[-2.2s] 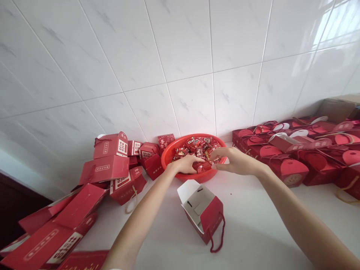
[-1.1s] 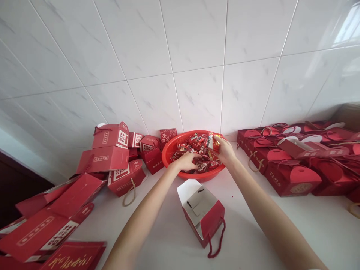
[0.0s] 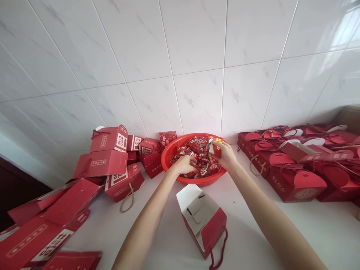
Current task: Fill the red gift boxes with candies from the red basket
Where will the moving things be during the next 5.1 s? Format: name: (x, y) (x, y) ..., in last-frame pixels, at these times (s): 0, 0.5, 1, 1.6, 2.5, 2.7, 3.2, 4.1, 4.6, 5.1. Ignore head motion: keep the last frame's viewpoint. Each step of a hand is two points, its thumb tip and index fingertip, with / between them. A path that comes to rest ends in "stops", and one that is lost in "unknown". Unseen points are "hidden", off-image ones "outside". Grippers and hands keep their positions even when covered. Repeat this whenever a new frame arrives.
red gift box with red cord handles: (204, 223) (204, 223) (204, 223) (204, 223) (204, 223) (204, 223) (200, 221) (202, 216) (200, 216) (200, 214)
bunch of red and yellow candy packets: (215, 147) (216, 148) (216, 147) (217, 147) (221, 145) (217, 151) (195, 179) (196, 207) stops
small red wrapped candy: hidden hidden hidden (196, 156) (200, 203) (199, 223) hidden hidden hidden hidden
left hand: (196, 172)/(198, 165) (193, 162)/(196, 161) (203, 169)/(205, 163) (202, 164)/(201, 155) (198, 204)/(204, 196) (191, 194)/(192, 195) (190, 216)/(179, 214) (185, 228)/(180, 209) (185, 230)/(180, 204) (187, 231)/(180, 211)
right hand: (211, 141)/(214, 141) (211, 141)/(214, 141) (212, 141)/(214, 141) (213, 140)/(215, 140) (216, 140)/(214, 137) (209, 147)/(208, 144) (190, 186)/(197, 182) (195, 205)/(199, 207) (203, 201)/(196, 203) unknown

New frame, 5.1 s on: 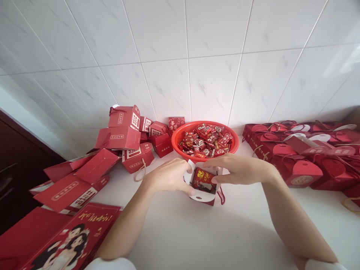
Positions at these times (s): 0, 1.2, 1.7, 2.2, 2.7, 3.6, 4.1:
red gift box with red cord handles: (204, 187) (206, 185) (207, 185) (208, 185) (207, 186) (211, 189) (225, 194)
left hand: (195, 195)/(189, 181) (200, 183)/(199, 169) (203, 187)/(202, 174) (205, 186)/(200, 173) (195, 181)/(190, 175) (204, 171)/(203, 162) (229, 192)/(231, 151)

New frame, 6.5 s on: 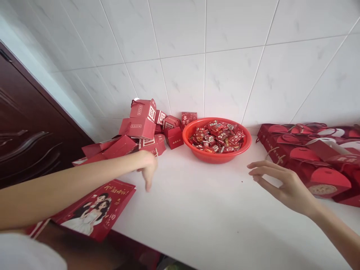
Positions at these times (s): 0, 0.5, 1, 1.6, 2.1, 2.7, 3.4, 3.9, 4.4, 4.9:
red gift bag with wedding couple picture: (96, 208) (119, 203) (136, 198) (215, 176) (213, 190) (211, 174) (211, 182) stops
right hand: (254, 176)/(250, 177) (253, 179)/(251, 183) (245, 181)/(242, 185) (227, 161)/(227, 152) (227, 160)/(218, 163) (225, 163)/(221, 159) (228, 135)/(227, 134) (225, 139)/(229, 134) (219, 142)/(221, 140) (220, 136)/(220, 133)

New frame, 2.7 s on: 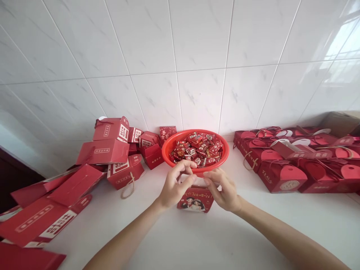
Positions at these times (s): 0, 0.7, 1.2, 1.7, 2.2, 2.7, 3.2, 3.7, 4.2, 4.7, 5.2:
red gift bag with wedding couple picture: (196, 197) (198, 204) stops
bunch of red, white and gold candy packets: hidden hidden hidden hidden (202, 145) (200, 139) (204, 138) (209, 137) (209, 138) (206, 139) (208, 137)
left hand: (195, 174)/(195, 169) (191, 173)/(196, 174) (193, 146)/(194, 146) (193, 158)/(201, 150) (190, 146)/(192, 145) (201, 147)/(200, 145) (202, 140)/(203, 145) (199, 154)/(196, 154) (199, 141)/(197, 136) (203, 143)/(201, 137) (196, 159)/(203, 157)
right hand: (208, 181)/(203, 178) (208, 147)/(207, 146) (206, 151)/(209, 146) (201, 155)/(203, 152) (201, 150)/(200, 146) (197, 143)/(202, 139) (201, 133)/(209, 142) (210, 130)/(212, 137) (211, 128)/(211, 136) (203, 134)/(207, 140) (207, 133)/(212, 136)

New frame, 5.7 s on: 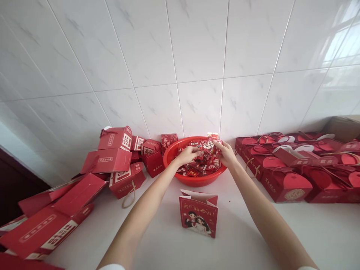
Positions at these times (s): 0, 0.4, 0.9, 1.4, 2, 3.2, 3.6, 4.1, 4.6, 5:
red gift bag with wedding couple picture: (199, 215) (199, 215) (199, 215) (203, 203) (201, 201) stops
bunch of red, white and gold candy packets: (212, 143) (209, 149) (213, 157) (214, 159) (205, 166) (198, 170) (201, 172) (199, 177) hidden hidden
left hand: (205, 153)/(203, 155) (199, 153)/(194, 149) (192, 191)/(192, 193) (198, 185)/(202, 181) (200, 192)/(199, 174) (201, 192)/(202, 173) (201, 193)/(202, 174) (201, 196)/(202, 178) (202, 197)/(200, 173) (202, 196)/(201, 173)
right hand: (211, 140)/(211, 142) (210, 145)/(207, 147) (214, 153)/(213, 156) (214, 155)/(211, 156) (201, 166)/(200, 160) (197, 172)/(195, 170) (200, 172)/(202, 176) (202, 175)/(200, 177) (200, 183)/(207, 190) (197, 169)/(200, 170)

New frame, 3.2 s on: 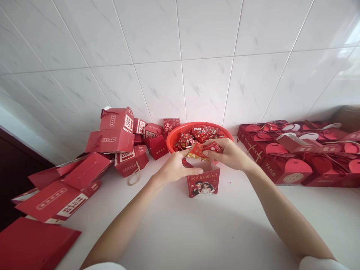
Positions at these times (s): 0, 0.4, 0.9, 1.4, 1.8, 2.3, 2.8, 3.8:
left hand: (205, 171)/(206, 154) (206, 172)/(206, 156) (206, 175)/(207, 159) (206, 175)/(203, 155) (206, 175)/(205, 155) (206, 175)/(204, 155) (205, 173)/(203, 155) (199, 160)/(199, 145)
right hand: (202, 152)/(200, 151) (206, 153)/(207, 157) (207, 156)/(205, 157) (205, 163)/(212, 170) (202, 150)/(206, 151) (208, 167)/(204, 174) unknown

